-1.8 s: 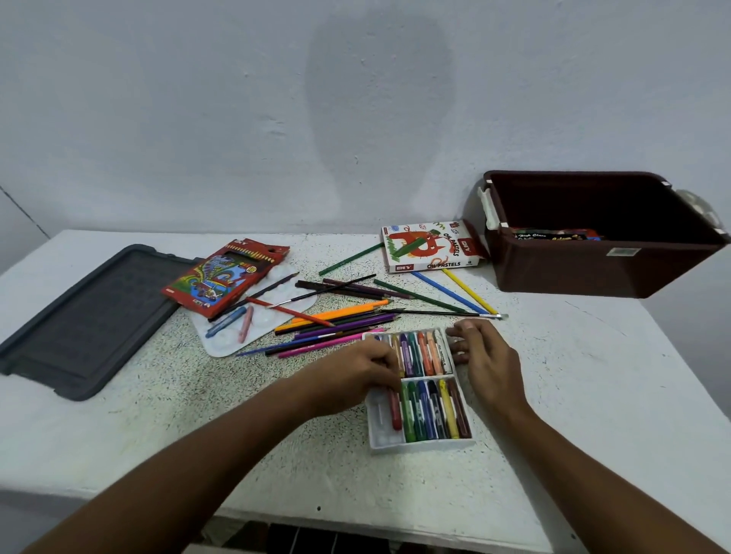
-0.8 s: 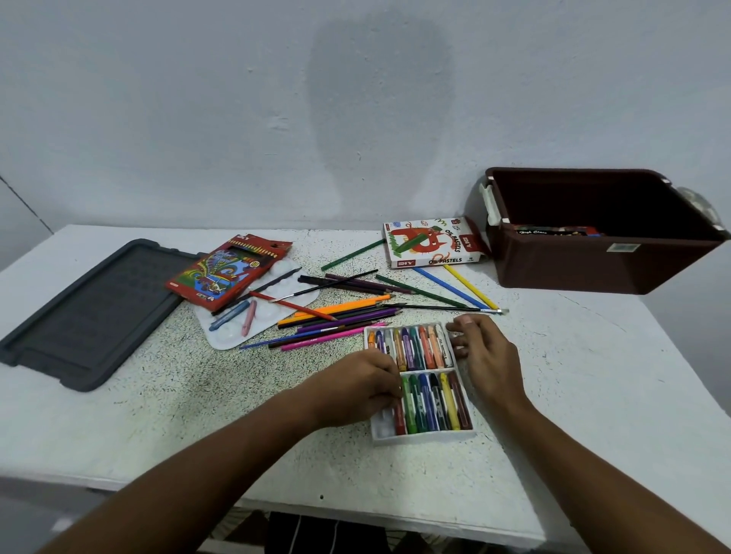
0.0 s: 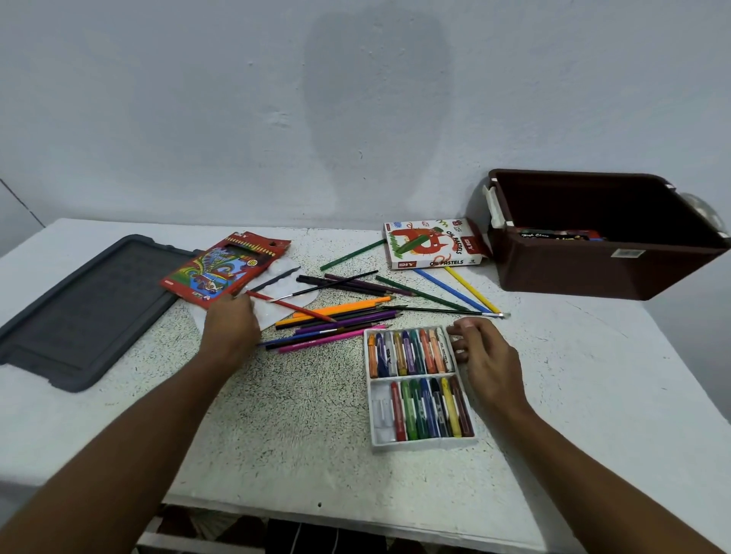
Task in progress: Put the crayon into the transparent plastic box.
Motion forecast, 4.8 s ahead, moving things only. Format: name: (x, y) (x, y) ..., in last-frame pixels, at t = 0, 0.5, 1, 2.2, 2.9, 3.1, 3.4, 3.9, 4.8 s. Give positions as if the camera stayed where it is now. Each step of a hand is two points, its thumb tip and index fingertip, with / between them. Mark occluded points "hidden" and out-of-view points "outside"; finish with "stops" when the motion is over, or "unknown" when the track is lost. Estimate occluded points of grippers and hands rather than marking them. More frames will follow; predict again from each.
pink crayon: (251, 309) (253, 304) (357, 326) (388, 418) stops
light blue crayon: (231, 316) (231, 316) (231, 316) (231, 316) (231, 316) (239, 310) (241, 310) (247, 314) (381, 422)
left hand: (246, 308)/(246, 315) (255, 304)/(244, 304) (349, 314)/(363, 312) (386, 392)/(398, 393) (239, 301)/(233, 292) (222, 315)/(222, 312) (224, 312)/(225, 309) (233, 313)/(232, 303) (361, 398)/(393, 403)

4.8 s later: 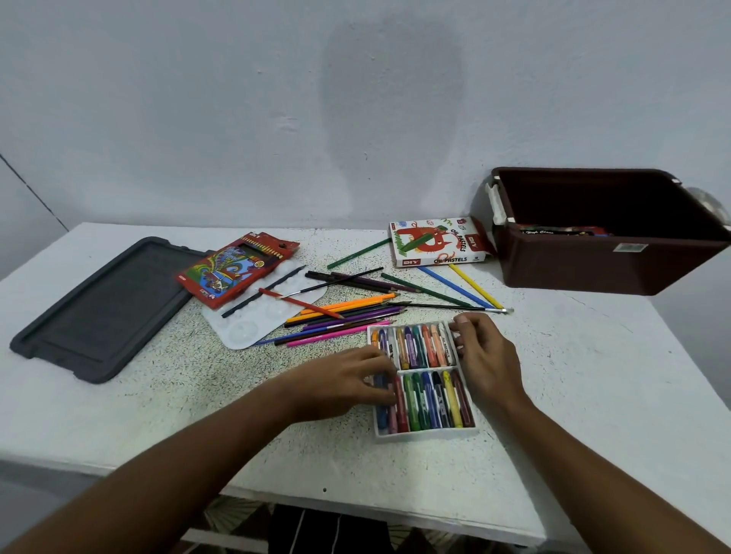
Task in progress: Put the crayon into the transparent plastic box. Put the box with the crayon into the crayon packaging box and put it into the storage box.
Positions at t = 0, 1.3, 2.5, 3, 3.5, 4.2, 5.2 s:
red crayon: (401, 404) (401, 404) (401, 404) (401, 404) (401, 404) (401, 404) (440, 308)
pink crayon: (392, 410) (392, 410) (392, 410) (392, 410) (392, 410) (392, 410) (429, 307)
light blue crayon: (382, 409) (380, 406) (380, 406) (380, 406) (380, 406) (380, 406) (420, 306)
plastic crayon tray: (421, 379) (421, 379) (421, 379) (421, 379) (421, 379) (420, 379) (466, 288)
white and red oil pastel box: (439, 242) (428, 241) (383, 197) (375, 197) (371, 217) (291, 306) (316, 323)
left hand: (365, 390)/(396, 395) (298, 308)/(298, 303) (364, 250)/(354, 189) (391, 249)/(381, 144) (399, 267)/(385, 154) (343, 328)/(324, 236) (364, 341)/(342, 250)
right hand: (464, 317)/(454, 324) (444, 242)/(468, 220) (413, 188)/(421, 151) (391, 199)/(426, 116) (390, 199)/(426, 130) (414, 350)/(444, 339) (478, 268)/(475, 258)

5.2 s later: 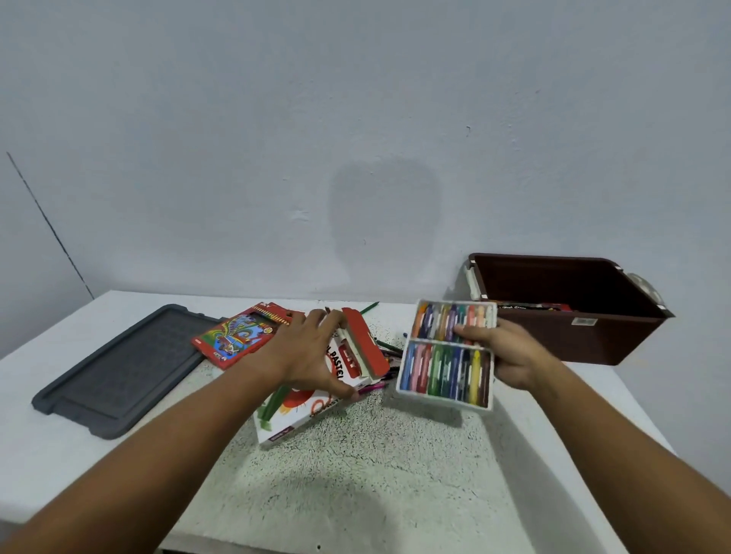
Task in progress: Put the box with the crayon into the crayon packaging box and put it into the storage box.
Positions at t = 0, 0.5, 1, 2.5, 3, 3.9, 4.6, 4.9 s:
red crayon: (425, 369) (406, 317) (407, 291) hidden hidden hidden hidden hidden
pink crayon: (416, 368) (399, 312) (400, 287) hidden hidden hidden hidden hidden
light blue crayon: (408, 367) (393, 307) (395, 283) hidden hidden hidden hidden hidden
plastic crayon tray: (448, 353) (441, 314) (440, 290) (424, 272) hidden hidden hidden hidden
white and red oil pastel box: (320, 380) (353, 387) (376, 375) (418, 316) (440, 297) (536, 259) (531, 300) (529, 304)
left hand: (360, 395)/(344, 318) (403, 400)/(381, 316) (425, 376)/(388, 304) (450, 335)/(419, 249) (467, 328)/(437, 243) (495, 265)/(498, 250) (526, 306)/(516, 301) (526, 302)/(519, 300)
right hand: (455, 336)/(454, 328) (446, 295)/(447, 289) (449, 269)/(467, 273) (423, 292)/(429, 264) (448, 279)/(454, 267) (582, 256)/(600, 242) (555, 315)/(575, 295) (552, 318)/(577, 297)

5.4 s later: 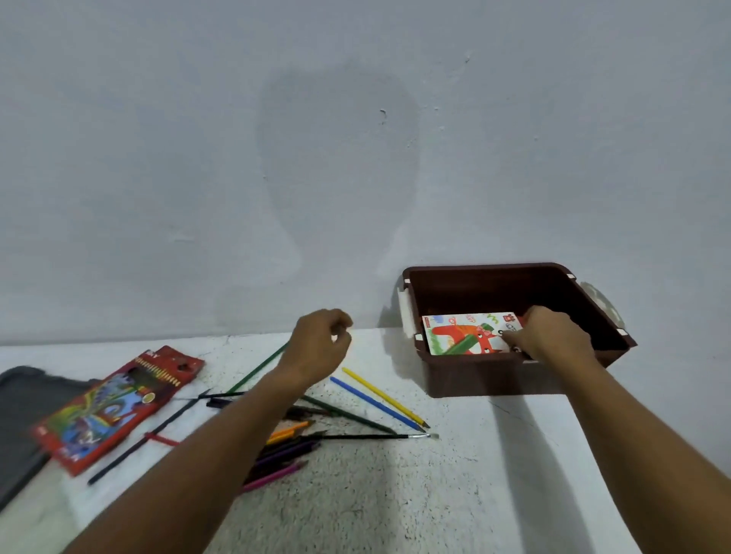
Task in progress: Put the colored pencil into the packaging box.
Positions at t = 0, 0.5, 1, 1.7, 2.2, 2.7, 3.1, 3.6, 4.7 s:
red colored pencil box: (118, 407) (118, 407) (133, 393) (183, 357) (326, 441) (293, 552) (257, 551) stops
pink colored pencil: (270, 477) (270, 477) (270, 477) (270, 477) (270, 477) (270, 477) (242, 480) (267, 473) (305, 519)
left hand: (343, 330)/(352, 325) (149, 412)/(150, 386) (155, 401)/(147, 378) (189, 401)/(189, 368) (274, 532)/(289, 439) outside/(222, 551) outside/(178, 553) outside outside
right hand: (501, 333)/(527, 327) (384, 342)/(388, 333) (339, 413)/(343, 410) (300, 391)/(301, 379) (356, 428)/(361, 397) (323, 480)/(327, 471) (296, 465)/(294, 451) (316, 457)/(314, 452) (329, 536)/(322, 530)

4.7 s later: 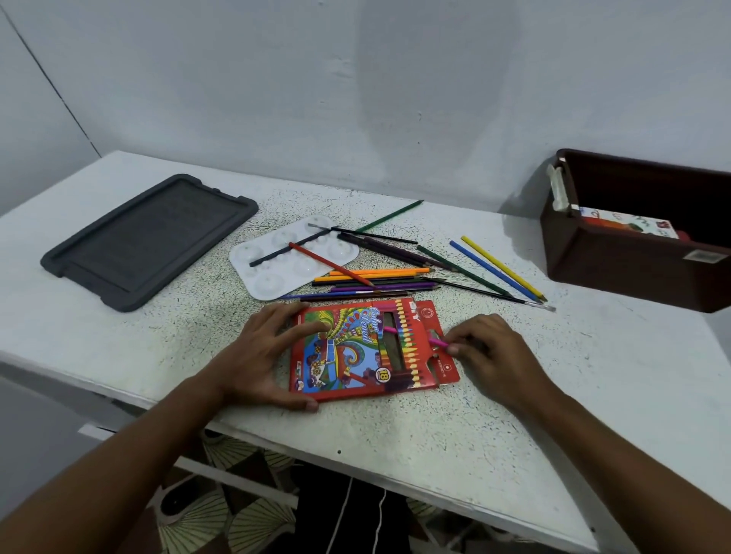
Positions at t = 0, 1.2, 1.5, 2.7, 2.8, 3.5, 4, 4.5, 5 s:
dark navy colored pencil: (363, 295) (365, 296) (363, 297) (453, 367) (444, 374) hidden hidden hidden hidden
black colored pencil: (382, 290) (382, 290) (382, 290) (382, 290) (382, 290) (383, 292) (382, 296) (481, 327) (490, 346)
right hand: (447, 348)/(443, 342) (406, 291)/(402, 281) (412, 298)/(405, 289) (470, 362)/(467, 364) (449, 374)/(441, 373) (438, 294)/(430, 281) (434, 289)/(430, 286) (547, 329)/(533, 324) (553, 348)/(535, 343)

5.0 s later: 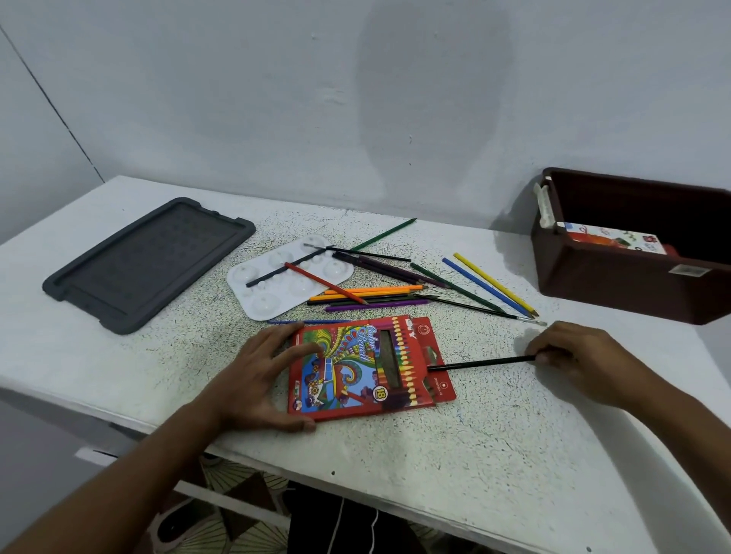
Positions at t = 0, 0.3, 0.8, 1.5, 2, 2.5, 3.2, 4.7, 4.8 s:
black colored pencil: (484, 362) (437, 380) (432, 380) hidden hidden hidden hidden hidden hidden
purple colored pencil: (377, 305) (377, 305) (377, 305) (376, 307) (389, 310) (483, 338) (441, 369) hidden hidden
dark green colored pencil: (378, 299) (378, 299) (378, 299) (378, 299) (378, 299) (378, 299) (378, 299) (395, 303) (416, 304)
right hand: (546, 363)/(528, 359) (453, 378)/(437, 372) (435, 371)/(423, 364) (412, 312)/(414, 286) (435, 319)/(429, 301) (548, 342)/(530, 332) (462, 365)/(441, 357) (446, 298)/(440, 294) (473, 301)/(463, 297)

